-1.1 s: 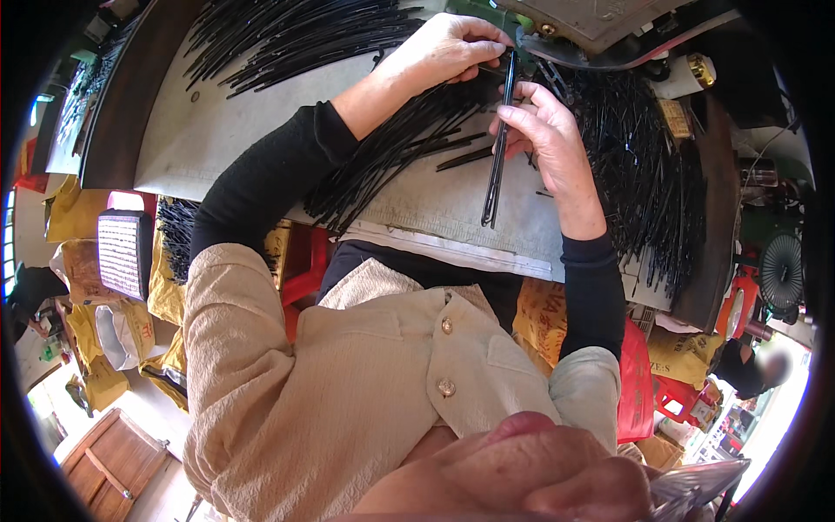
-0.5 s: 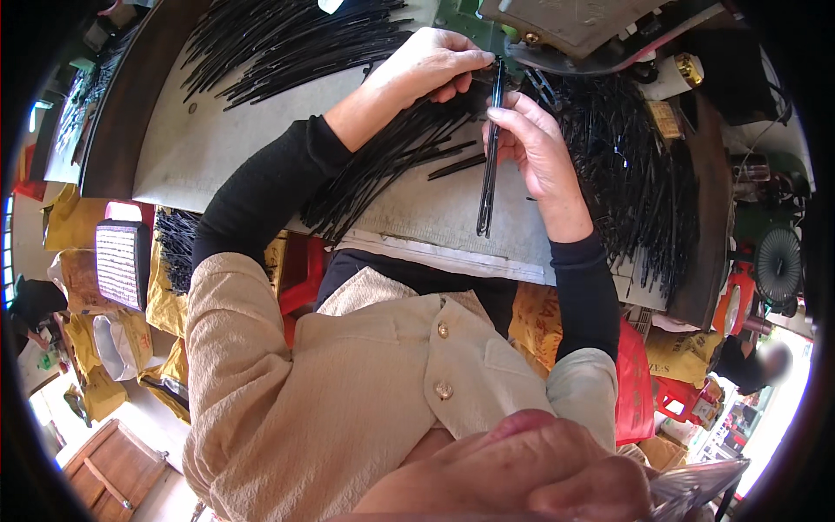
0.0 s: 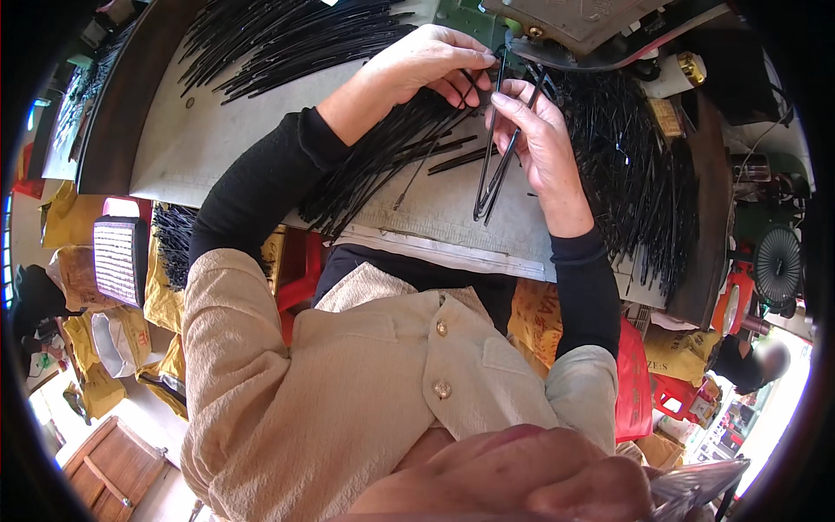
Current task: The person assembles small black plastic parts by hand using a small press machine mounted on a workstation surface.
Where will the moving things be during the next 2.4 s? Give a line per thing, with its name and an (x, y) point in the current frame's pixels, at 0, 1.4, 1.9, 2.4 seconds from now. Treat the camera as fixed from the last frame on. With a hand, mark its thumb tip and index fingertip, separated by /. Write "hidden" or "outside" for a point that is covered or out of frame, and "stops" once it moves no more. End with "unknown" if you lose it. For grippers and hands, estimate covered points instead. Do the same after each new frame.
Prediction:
black folding rib assembly: (496, 141) (498, 141) (505, 170) (678, 228)
left hand: (497, 59)/(493, 70) (494, 58)/(490, 75) (507, 70)/(484, 85) (476, 130)/(463, 122)
right hand: (501, 96)/(495, 93) (502, 87)/(494, 87) (511, 98)/(495, 102) (680, 188)/(683, 179)

